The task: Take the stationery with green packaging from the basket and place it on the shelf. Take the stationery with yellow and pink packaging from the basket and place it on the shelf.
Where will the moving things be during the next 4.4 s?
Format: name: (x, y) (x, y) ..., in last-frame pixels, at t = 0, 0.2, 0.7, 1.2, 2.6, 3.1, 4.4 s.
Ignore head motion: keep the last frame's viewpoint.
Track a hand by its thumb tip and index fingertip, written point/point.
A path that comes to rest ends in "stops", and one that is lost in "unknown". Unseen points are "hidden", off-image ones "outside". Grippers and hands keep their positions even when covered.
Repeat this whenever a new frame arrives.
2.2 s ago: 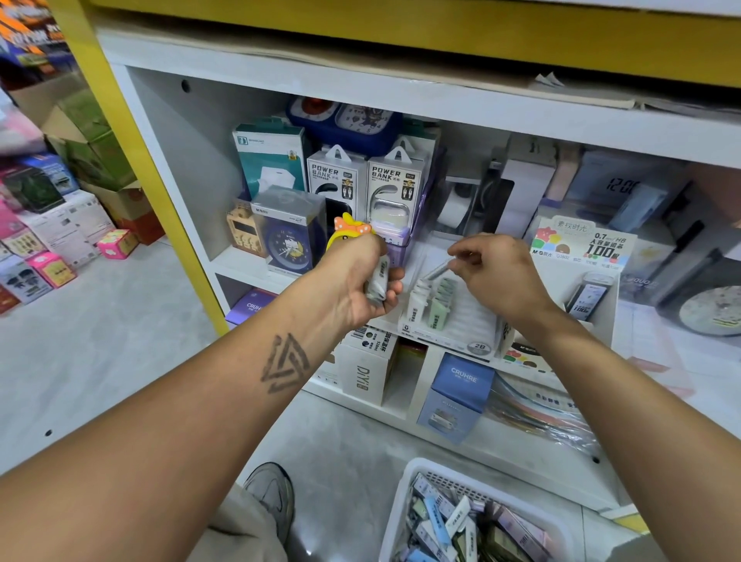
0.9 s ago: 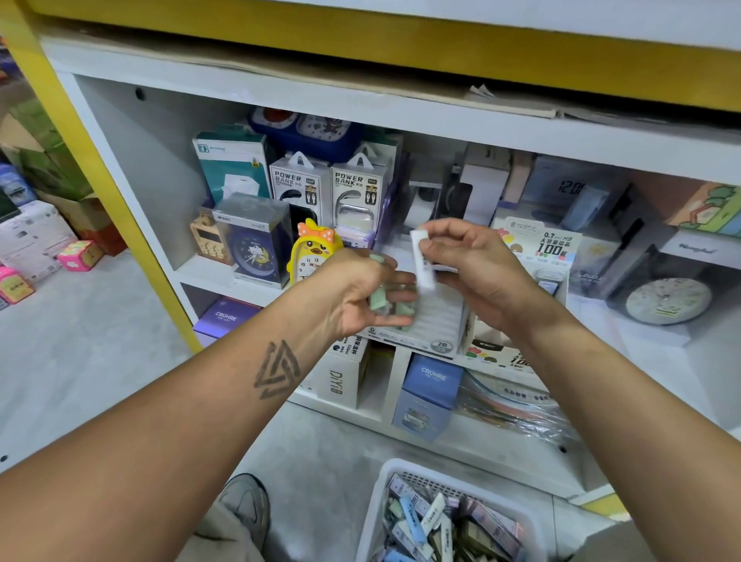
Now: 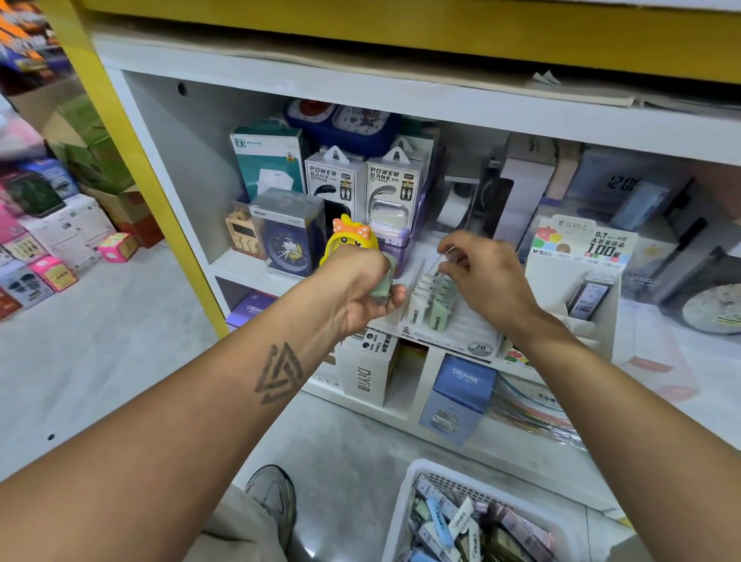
pale green pencil lead case: (383, 279) (388, 278) (425, 265) (489, 245) hidden hidden hidden
left hand: (384, 277)/(390, 262) (385, 276)/(392, 264) (419, 269)/(418, 251) (425, 278)/(437, 250) (477, 438)/(481, 421) outside/(451, 551) outside/(518, 527)
right hand: (445, 263)/(439, 250) (441, 267)/(432, 258) (448, 244)/(436, 254) (508, 243)/(512, 230) (543, 460)/(521, 457) outside outside

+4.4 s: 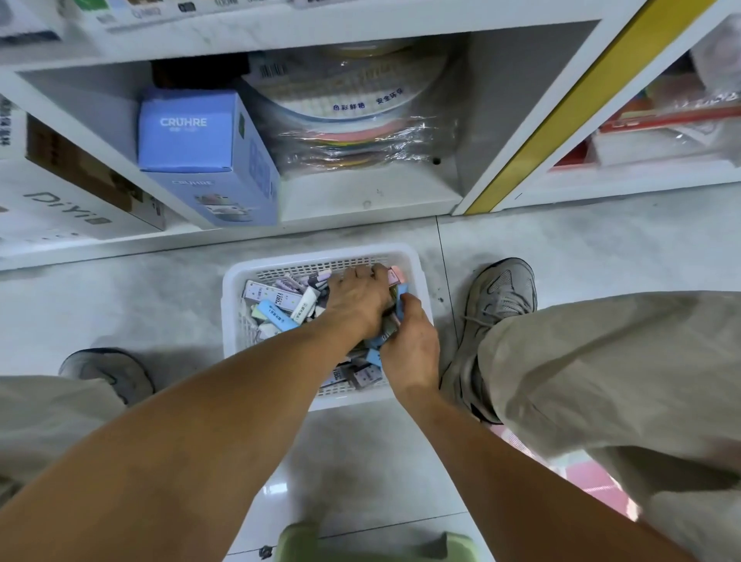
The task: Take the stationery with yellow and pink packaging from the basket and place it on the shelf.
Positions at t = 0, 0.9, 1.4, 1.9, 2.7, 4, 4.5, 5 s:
bunch of yellow and pink lead cases: hidden (339, 286) (214, 197) hidden hidden hidden hidden hidden
left hand: (371, 333)/(369, 270) (349, 320)/(349, 292) (264, 259)/(288, 203) unknown
right hand: (397, 339)/(401, 296) (393, 315)/(385, 285) (278, 162)/(258, 161) unknown

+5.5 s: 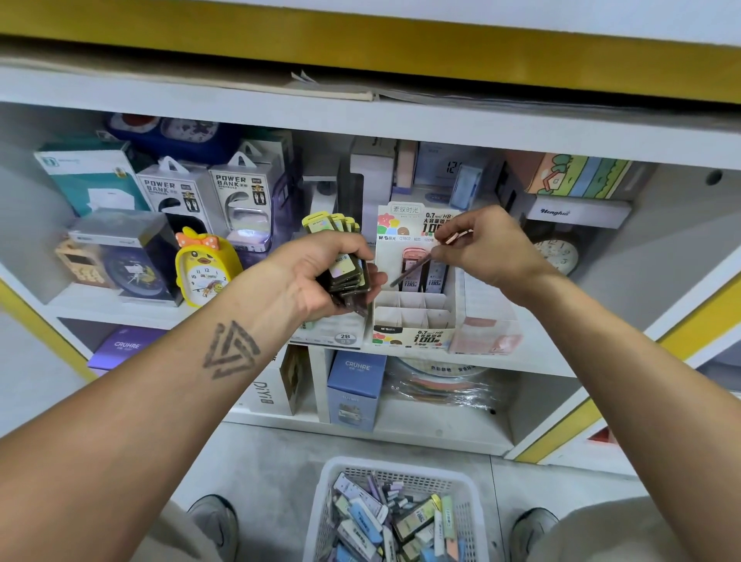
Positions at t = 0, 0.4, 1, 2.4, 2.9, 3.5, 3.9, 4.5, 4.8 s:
bunch of yellow and pink lead cases: (342, 260) (356, 264) (361, 263) (363, 268) (360, 268) (354, 266) (363, 268) (376, 282) (331, 263)
pink pencil lead case: hidden hidden (387, 282) (411, 278) (412, 278) (413, 279) hidden hidden hidden
pink pencil lead case: hidden hidden hidden hidden (408, 282) (430, 277) (412, 284) stops
yellow pencil lead case: hidden hidden hidden hidden hidden hidden hidden (385, 256) (407, 235)
left hand: (374, 266)/(370, 258) (389, 273)/(388, 270) (390, 269)/(408, 263) (387, 279)/(403, 272) (382, 281)/(390, 262) (390, 265)/(387, 260) (393, 269)/(401, 268) (397, 246)/(411, 261) (351, 246)/(353, 245)
right hand: (428, 251)/(437, 243) (427, 240)/(431, 231) (397, 266)/(395, 254) (417, 243)/(415, 252) (419, 251)/(416, 244) (428, 258)/(436, 244) (418, 245)/(420, 250) (398, 236)/(397, 241) (427, 216)/(427, 207)

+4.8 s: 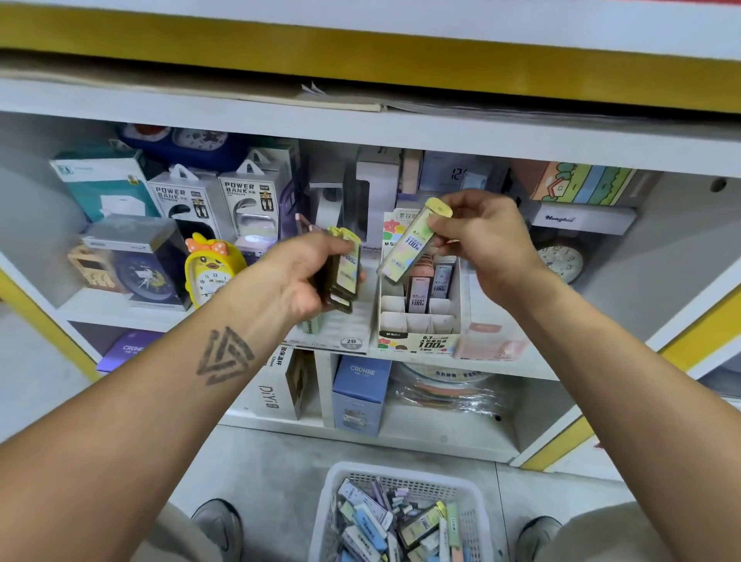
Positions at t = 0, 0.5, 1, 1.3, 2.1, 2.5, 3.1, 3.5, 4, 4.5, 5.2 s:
bunch of yellow and pink lead cases: (338, 269) (341, 266) (353, 275) (328, 264) (352, 274) (343, 273) (350, 274) (347, 266) (348, 269) (368, 268) hidden
yellow pencil lead case: (413, 241) (393, 269) (392, 275) (392, 278) hidden hidden hidden hidden hidden hidden hidden
yellow pencil lead case: (346, 264) (350, 264) (379, 276) (409, 252) (390, 278) hidden hidden hidden hidden hidden hidden
yellow pencil lead case: hidden hidden hidden (334, 257) (369, 272) (409, 260) (393, 277) hidden hidden hidden hidden
yellow pencil lead case: hidden hidden hidden hidden hidden (354, 277) (369, 280) (394, 276) stops
pink pencil lead case: hidden hidden hidden hidden hidden hidden hidden hidden (355, 274) (388, 271) (426, 281)
left hand: (358, 252)/(359, 251) (361, 252)/(362, 253) (382, 264)/(391, 265) (347, 249)/(352, 250) (367, 270)/(380, 265) (350, 260)/(356, 257) (362, 276)/(372, 266) (366, 268)/(371, 262) (355, 269)/(368, 261) (391, 267)/(409, 267) (371, 245)/(401, 271)
right hand: (433, 222)/(433, 214) (400, 252)/(401, 240) (382, 243)/(382, 241) (417, 225)/(417, 217) (397, 239)/(390, 240) (416, 223)/(416, 222) (401, 241)/(396, 229) (403, 237)/(403, 232) (406, 255)/(400, 252) (414, 242)/(402, 226) (428, 246)/(425, 243)

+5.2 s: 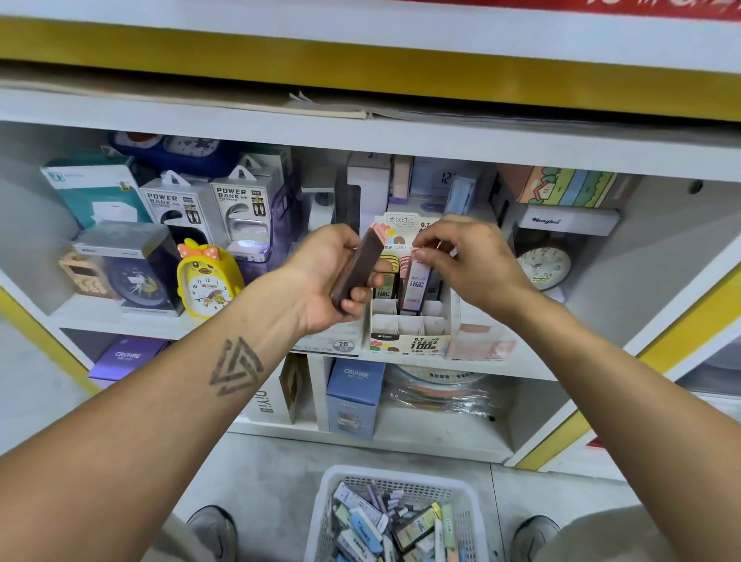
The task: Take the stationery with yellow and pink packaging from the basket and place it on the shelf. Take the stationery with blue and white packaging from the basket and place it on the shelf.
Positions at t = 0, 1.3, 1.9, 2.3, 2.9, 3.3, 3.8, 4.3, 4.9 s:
pink pencil lead case: (358, 270) (411, 296) stops
bunch of blue and white lead cases: hidden hidden hidden hidden (373, 551) (383, 553) (388, 517) (402, 451) (379, 312)
yellow pencil lead case: hidden hidden hidden hidden hidden hidden hidden (418, 474) (420, 322)
left hand: (361, 248)/(391, 273) (384, 340)/(378, 292) (370, 476)/(373, 462) outside/(360, 521) outside/(372, 517) (357, 550)/(380, 525) (364, 543)/(367, 516) (422, 483)/(421, 455) (399, 313)/(406, 309)
right hand: (418, 249)/(415, 246) (420, 275)/(411, 272) (417, 467)/(398, 465) outside/(417, 550) outside/(395, 527) (412, 555)/(402, 524) (436, 536)/(420, 513) (444, 463)/(432, 442) (448, 294)/(439, 277)

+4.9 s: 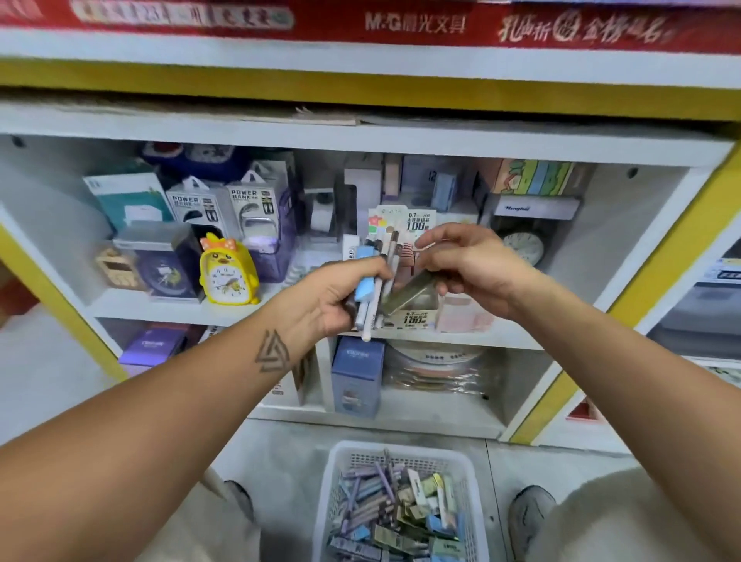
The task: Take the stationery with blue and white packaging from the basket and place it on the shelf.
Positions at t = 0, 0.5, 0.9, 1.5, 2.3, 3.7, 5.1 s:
bunch of blue and white lead cases: (373, 284) (339, 266) (335, 267) (340, 273) (351, 275) (385, 276) (398, 292)
yellow pencil lead case: (408, 292) (398, 255) (381, 253) (378, 274) hidden hidden hidden
slim white lead case: hidden hidden hidden hidden (380, 272) (448, 249) (465, 255)
left hand: (389, 285)/(395, 281) (355, 264)/(353, 258) (353, 268)/(351, 261) (357, 274)/(356, 270) (373, 273)/(377, 271) (406, 273)/(407, 271) (420, 291)/(420, 288)
right hand: (430, 268)/(422, 254) (407, 239)/(398, 234) (383, 232)/(380, 224) (387, 251)/(386, 256) (394, 238)/(399, 232) (448, 254)/(448, 246) (479, 236)/(484, 236)

